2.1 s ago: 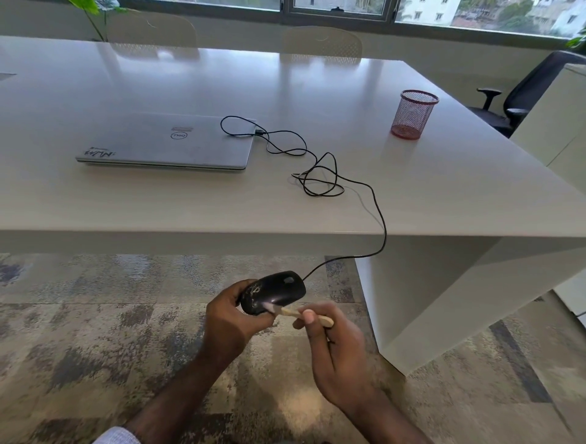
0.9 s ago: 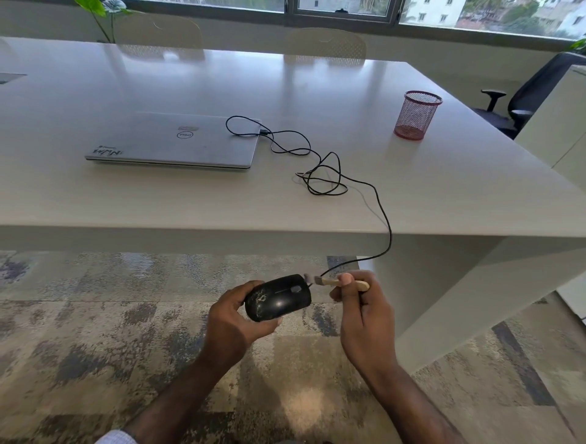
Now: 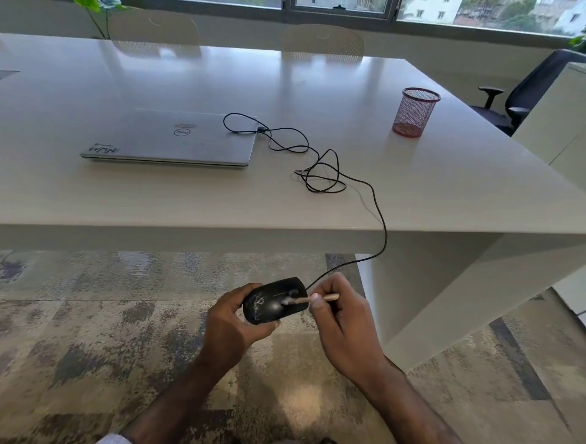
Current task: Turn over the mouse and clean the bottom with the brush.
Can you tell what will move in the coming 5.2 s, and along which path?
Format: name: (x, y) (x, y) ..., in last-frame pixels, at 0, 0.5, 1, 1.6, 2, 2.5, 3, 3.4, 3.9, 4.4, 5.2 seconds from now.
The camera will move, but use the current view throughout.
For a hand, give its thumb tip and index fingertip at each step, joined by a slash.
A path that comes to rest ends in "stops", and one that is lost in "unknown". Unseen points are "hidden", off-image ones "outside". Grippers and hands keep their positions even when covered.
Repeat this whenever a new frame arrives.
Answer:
black wired computer mouse: (276, 300) (278, 305) (279, 305) (281, 307) (282, 306) (284, 305) (282, 302) (286, 308) (296, 305) (300, 303) (303, 307)
small wooden-handled brush: (310, 299) (299, 294) (305, 292) (312, 284) (332, 274) (320, 275) (328, 271) (313, 283) (324, 274) (326, 272) (321, 267)
left hand: (276, 328)/(263, 287) (280, 330)/(267, 291) (280, 331)/(266, 292) (279, 334)/(269, 289) (279, 334)/(268, 290) (283, 332)/(272, 289) (285, 331)/(274, 292) (297, 330)/(281, 301) (280, 313)/(273, 296) (303, 351)/(285, 283) (306, 350)/(296, 268)
right hand: (313, 293)/(312, 301) (298, 285)/(300, 295) (302, 284)/(305, 293) (317, 273)/(317, 287) (337, 261)/(334, 271) (327, 265)/(322, 275) (333, 279)/(321, 270) (311, 299)/(309, 283) (318, 294)/(324, 274) (321, 289)/(327, 270) (320, 288)/(322, 266)

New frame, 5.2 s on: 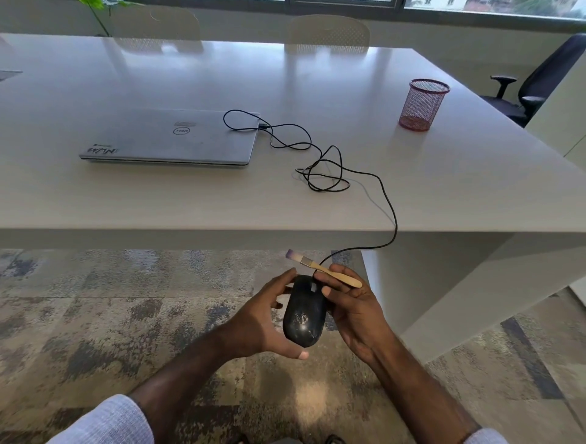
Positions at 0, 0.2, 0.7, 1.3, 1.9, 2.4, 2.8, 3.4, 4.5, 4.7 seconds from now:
small wooden-handled brush: (324, 269) (325, 270) (323, 271) (325, 271) (340, 288) (321, 289) (321, 284) (324, 279) (317, 274) (317, 278)
right hand: (323, 290)/(325, 268) (324, 292)/(328, 269) (323, 288)/(326, 268) (336, 274)/(328, 266) (349, 284)/(338, 287) (324, 283)/(317, 293) (319, 281)/(315, 288) (322, 268)/(320, 278) (315, 269)/(311, 279) (319, 268)/(315, 277)

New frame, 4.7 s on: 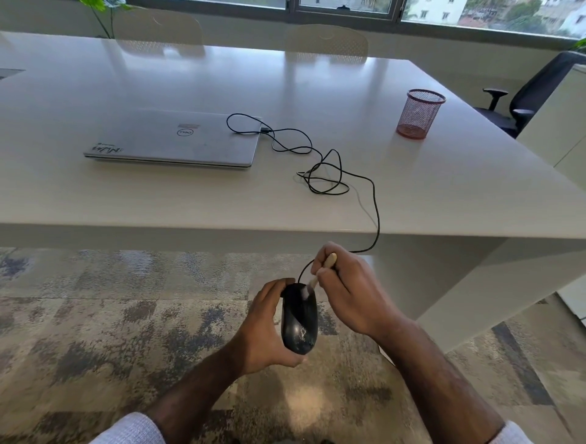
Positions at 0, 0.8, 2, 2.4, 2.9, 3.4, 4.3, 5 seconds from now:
black wired computer mouse: (299, 319) (299, 317) (293, 310) (290, 306) stops
small wooden-handled brush: (319, 276) (320, 275) (310, 303) (308, 308) (313, 306) (317, 302) (319, 278) (329, 283)
left hand: (306, 358)/(296, 281) (306, 357)/(294, 280) (302, 346)/(284, 276) (300, 341)/(284, 275) stops
right hand: (321, 267)/(316, 275) (322, 267)/(318, 276) (310, 289)/(313, 297) (312, 296)/(313, 304) (317, 291)/(318, 303) (320, 288)/(321, 299) (324, 268)/(320, 277) (337, 267)/(335, 278)

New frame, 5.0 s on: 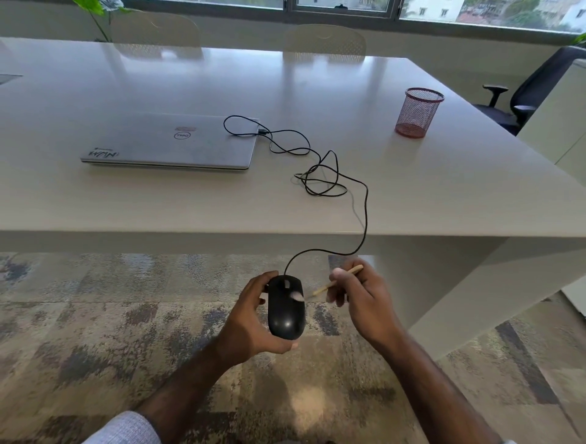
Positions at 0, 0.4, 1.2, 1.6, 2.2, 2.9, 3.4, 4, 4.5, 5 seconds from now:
black wired computer mouse: (287, 308) (287, 306) (282, 299) (284, 300) (284, 300) (286, 300) (293, 310) (297, 310) stops
small wooden-handled brush: (328, 286) (334, 271) (333, 301) (334, 292) (339, 307) (348, 288) (323, 288) (335, 293) (331, 296) (327, 302)
left hand: (296, 346)/(280, 275) (298, 348)/(282, 276) (297, 338)/(276, 273) (298, 338)/(277, 274) (299, 340)/(277, 273) (299, 340)/(276, 272) (304, 349)/(285, 272) (307, 353)/(291, 273) (310, 362)/(283, 268) (317, 359)/(296, 275)
right hand: (336, 269)/(333, 281) (345, 261)/(334, 268) (351, 284)/(340, 296) (351, 280)/(340, 290) (346, 289)/(342, 304) (362, 277)/(351, 287) (329, 274)/(327, 287) (326, 289)/(323, 295) (310, 297)/(318, 294) (311, 300)/(309, 299)

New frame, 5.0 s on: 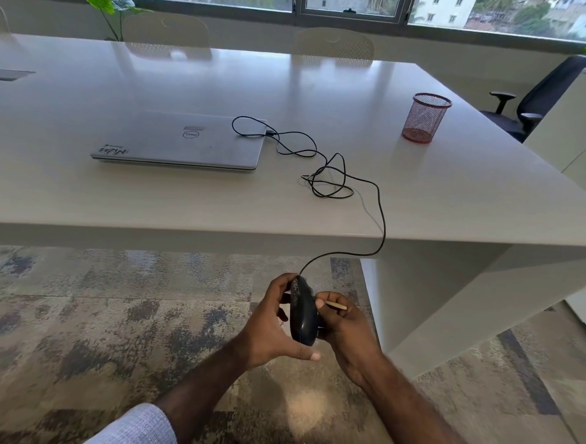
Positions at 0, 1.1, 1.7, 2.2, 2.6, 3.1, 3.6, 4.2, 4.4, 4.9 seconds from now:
black wired computer mouse: (303, 310) (295, 314) stops
small wooden-handled brush: (331, 304) (325, 261) (297, 268) (302, 264) (302, 267) (311, 264) (315, 262) (305, 274) (301, 262) (304, 269)
left hand: (319, 359)/(300, 275) (310, 356)/(296, 278) (310, 353)/(295, 288) (309, 358)/(295, 282) (310, 361)/(296, 285) (307, 361)/(294, 284) (306, 358)/(297, 282) stops
right hand: (315, 301)/(312, 300) (326, 247)/(330, 254) (295, 254)/(298, 260) (302, 252)/(303, 256) (299, 257)/(300, 259) (312, 254)/(312, 258) (317, 247)/(316, 254) (301, 255)/(301, 260) (301, 251)/(302, 257) (305, 251)/(301, 254)

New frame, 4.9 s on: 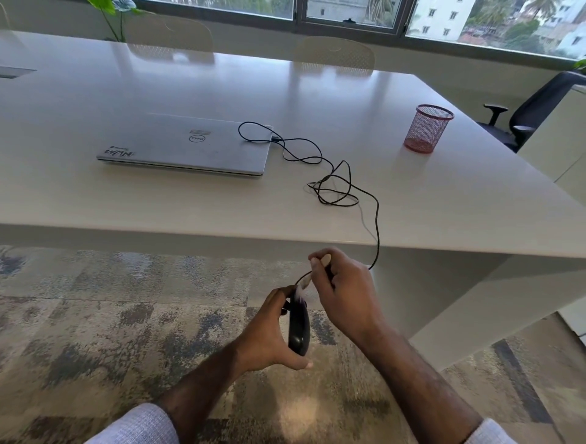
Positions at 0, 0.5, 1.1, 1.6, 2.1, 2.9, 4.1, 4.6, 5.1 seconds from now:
black wired computer mouse: (299, 323) (296, 318) (298, 314) (296, 314) (295, 312) (291, 311) (297, 311) (299, 312) (303, 314)
small wooden-handled brush: (313, 276) (320, 290) (319, 314) (307, 317) (316, 316) (323, 285) (340, 276) (353, 276) (342, 271)
left hand: (313, 363)/(303, 289) (312, 362)/(297, 283) (312, 359)/(296, 280) (314, 357)/(297, 278) (313, 353)/(295, 276) (305, 354)/(292, 277) (310, 359)/(295, 278) (306, 363)/(294, 281) (307, 363)/(297, 282)
right hand: (315, 259)/(310, 261) (327, 268)/(323, 275) (322, 293)/(318, 303) (305, 309)/(307, 316) (315, 302)/(315, 313) (325, 277)/(317, 279) (349, 273)/(337, 272) (357, 269)/(346, 273) (356, 249)/(342, 261)

